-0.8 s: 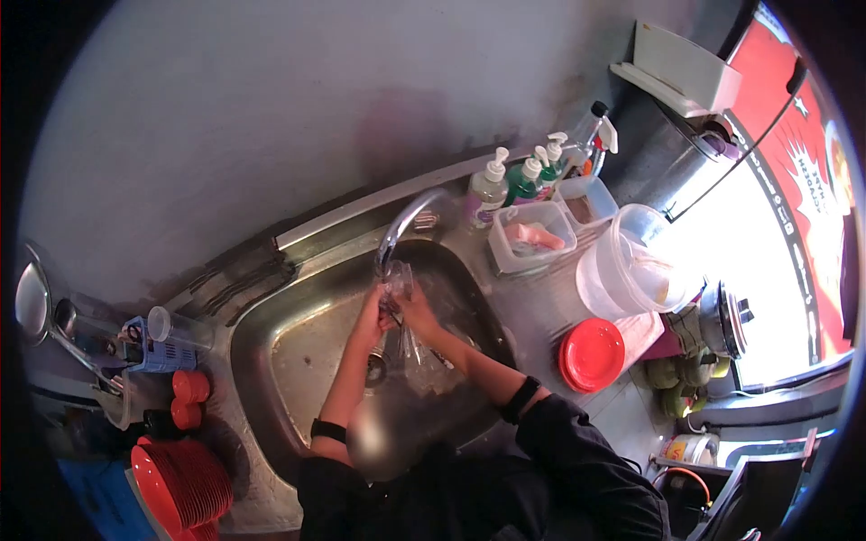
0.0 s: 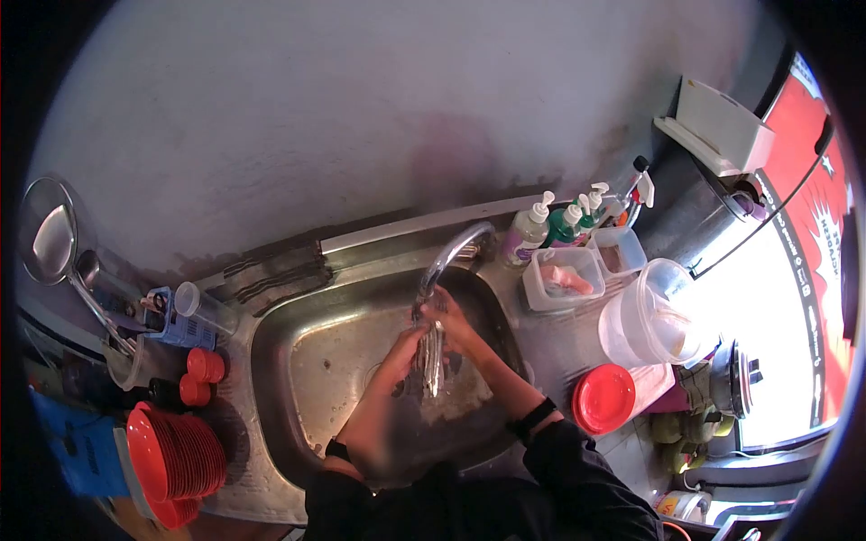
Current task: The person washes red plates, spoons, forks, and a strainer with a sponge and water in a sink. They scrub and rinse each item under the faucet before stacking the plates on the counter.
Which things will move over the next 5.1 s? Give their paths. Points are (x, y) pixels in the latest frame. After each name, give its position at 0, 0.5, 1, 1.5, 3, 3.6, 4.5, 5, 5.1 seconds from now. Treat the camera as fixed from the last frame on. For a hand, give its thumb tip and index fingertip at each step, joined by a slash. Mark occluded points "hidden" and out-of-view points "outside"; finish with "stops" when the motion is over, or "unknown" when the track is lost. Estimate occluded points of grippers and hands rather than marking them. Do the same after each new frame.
bunch of metal spoons and forks: (432, 352) (435, 345) (431, 346) (426, 349) (375, 364) (238, 427) (240, 438) (241, 451) (240, 450)
red plastic plate: (604, 399) (604, 399) (604, 399) (604, 399) (604, 399) (604, 390) (463, 350) (414, 324) (414, 323)
left hand: (423, 320)/(437, 328) (433, 320)/(439, 318) (436, 324)/(442, 320) (433, 333)/(435, 336) (377, 376)/(367, 376) (239, 448)/(233, 444) (248, 453)/(226, 443) (244, 466)/(225, 461) (245, 463)/(227, 459)
right hand: (425, 304)/(423, 295) (434, 299)/(437, 292) (421, 298)/(425, 292) (450, 303)/(435, 304) (505, 397)/(502, 373) (606, 399)/(627, 392) (482, 339)/(482, 313) (446, 314)/(430, 301) (445, 312)/(431, 298)

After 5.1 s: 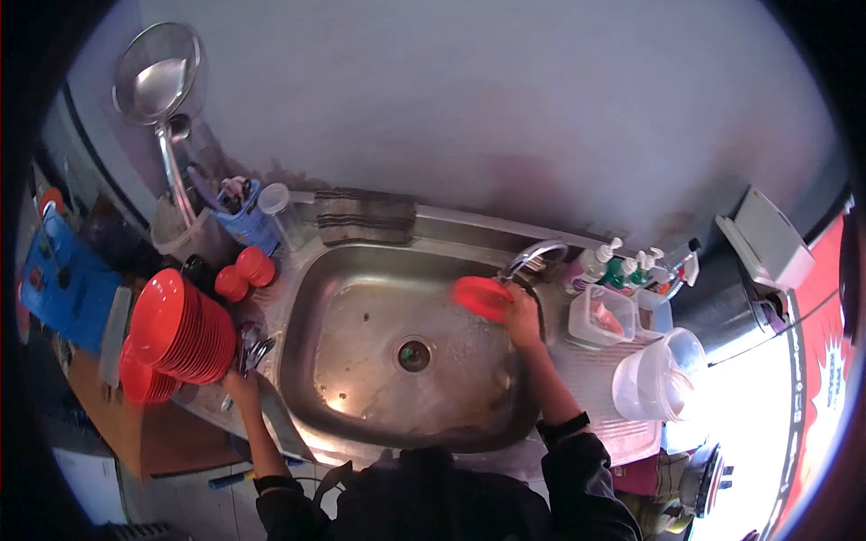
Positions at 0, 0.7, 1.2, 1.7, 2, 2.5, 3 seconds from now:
red plastic plate: (483, 299) (485, 301) (480, 305) (492, 317) (503, 304) (490, 315) (452, 346)
left hand: (250, 370)/(234, 358) (251, 356)/(246, 362) (330, 343)/(322, 324) (473, 318)/(472, 301) (485, 306)/(494, 289) (478, 313)/(478, 299) (436, 340)/(434, 326)
right hand: (509, 302)/(502, 286) (506, 297)/(507, 282) (498, 298)/(504, 284) (515, 309)/(509, 291) (529, 272)/(525, 257) (521, 260)/(524, 248) (467, 348)/(468, 333)

